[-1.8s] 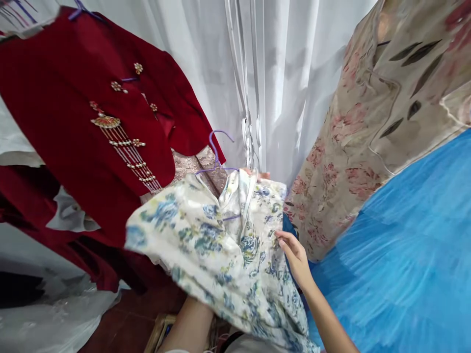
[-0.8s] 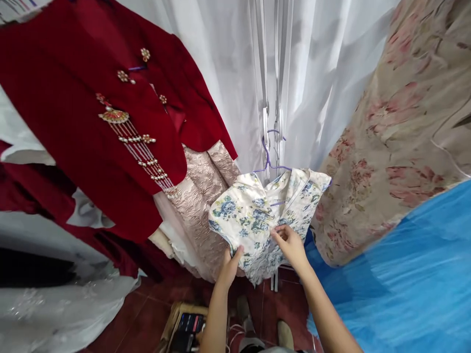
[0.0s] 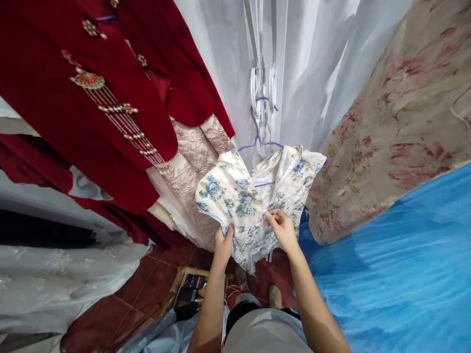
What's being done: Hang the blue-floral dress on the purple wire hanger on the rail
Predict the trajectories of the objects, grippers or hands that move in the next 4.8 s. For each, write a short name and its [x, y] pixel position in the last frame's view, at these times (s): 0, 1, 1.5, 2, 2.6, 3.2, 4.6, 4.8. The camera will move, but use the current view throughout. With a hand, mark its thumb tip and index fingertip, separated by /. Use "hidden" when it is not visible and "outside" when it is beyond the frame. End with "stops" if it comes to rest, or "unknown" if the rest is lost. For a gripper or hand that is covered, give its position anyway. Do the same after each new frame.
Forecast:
blue-floral white dress: [254, 208] [273, 200] [270, 201] [259, 207] [251, 206] [244, 214] [236, 254] [261, 257]
left hand: [234, 223]/[231, 219] [261, 232]/[258, 222] [258, 237]/[262, 240] [244, 233]/[247, 240] [250, 239]/[252, 247] [232, 171]/[242, 166] [250, 234]/[257, 232] [244, 243]/[246, 246]
right hand: [267, 213]/[267, 218] [259, 232]/[262, 237] [258, 233]/[262, 241] [242, 232]/[247, 242] [240, 186]/[243, 199] [238, 171]/[244, 181] [243, 246]/[243, 244] [281, 224]/[285, 231]

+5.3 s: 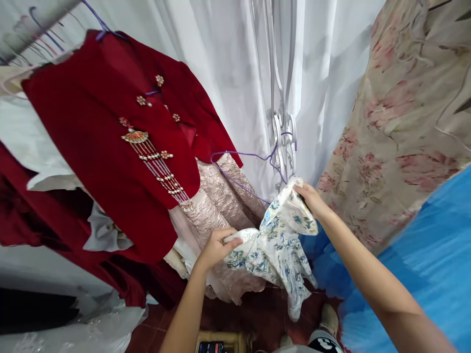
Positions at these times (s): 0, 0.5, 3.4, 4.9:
blue-floral white dress: [278, 247] [282, 214] [275, 228] [289, 224]
left hand: [242, 238]/[236, 245] [217, 184]/[223, 178] unknown
right hand: [291, 186]/[293, 192] [305, 191]/[312, 198] [282, 228]/[284, 229] [285, 184]/[284, 191]

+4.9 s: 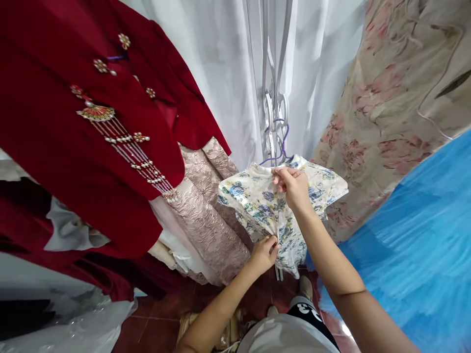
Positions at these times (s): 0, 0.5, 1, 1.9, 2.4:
blue-floral white dress: [278, 211] [281, 210] [269, 199] [287, 270] [299, 255]
left hand: [279, 247]/[278, 251] [273, 176]/[275, 176] [210, 166]/[211, 167] [283, 256]/[282, 254] [261, 246]/[259, 253]
right hand: [275, 171]/[274, 178] [277, 174]/[278, 181] [272, 217]/[275, 221] [307, 237]/[307, 241] [344, 210]/[339, 204]

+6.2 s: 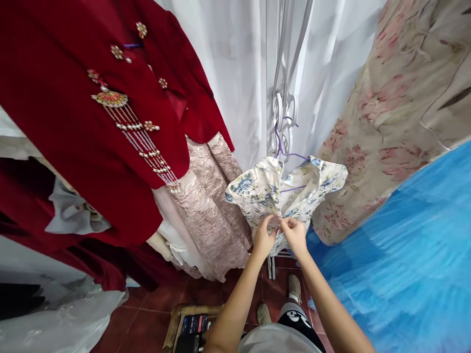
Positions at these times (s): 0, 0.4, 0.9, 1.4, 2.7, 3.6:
blue-floral white dress: [281, 201] [280, 202] [281, 200] [279, 205] [283, 205] [320, 262]
left hand: [275, 229]/[276, 220] [274, 225]/[273, 221] [280, 222]/[281, 225] [283, 232]/[281, 239] [220, 200]/[222, 202] unknown
right hand: [279, 217]/[280, 227] [281, 215]/[283, 217] [277, 217]/[279, 225] [284, 164]/[284, 172] [278, 223]/[283, 231] [337, 231]/[345, 234]

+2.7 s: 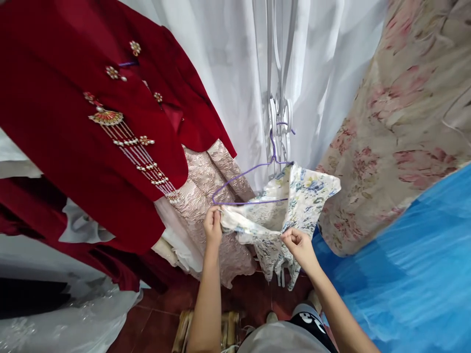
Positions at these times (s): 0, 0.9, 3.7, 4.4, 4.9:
blue-floral white dress: [283, 216] [324, 283] [272, 214] [277, 208] [282, 220]
right hand: [279, 235]/[285, 243] [343, 248]/[354, 252] [281, 257]/[279, 253] [272, 228]/[273, 237] [286, 179]/[284, 190]

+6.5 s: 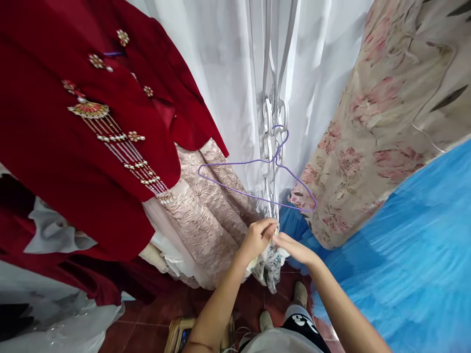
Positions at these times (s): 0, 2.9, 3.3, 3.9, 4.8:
blue-floral white dress: [269, 263] hidden [277, 218] [276, 209] [274, 224]

